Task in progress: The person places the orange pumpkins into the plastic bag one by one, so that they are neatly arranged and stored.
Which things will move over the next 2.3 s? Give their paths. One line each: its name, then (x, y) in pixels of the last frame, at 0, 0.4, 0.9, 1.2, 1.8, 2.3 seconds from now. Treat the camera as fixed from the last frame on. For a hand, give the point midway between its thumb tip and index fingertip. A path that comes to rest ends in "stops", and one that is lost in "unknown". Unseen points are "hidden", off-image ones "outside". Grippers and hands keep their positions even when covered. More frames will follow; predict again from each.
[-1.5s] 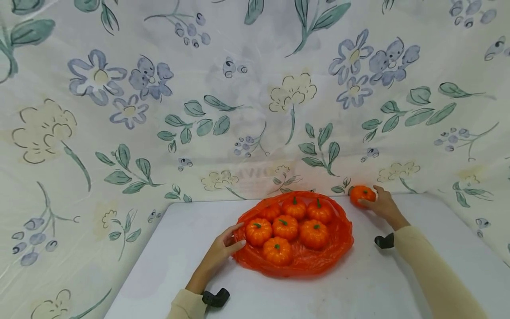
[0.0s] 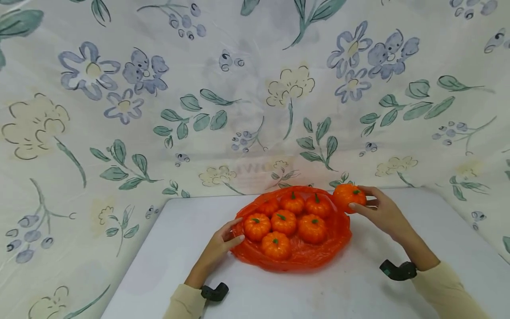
small orange pumpkin: (348, 198) (322, 214) (303, 232) (300, 236) (302, 240) hidden
right hand: (338, 195) (312, 212) (291, 231) (289, 234) (290, 238) unknown

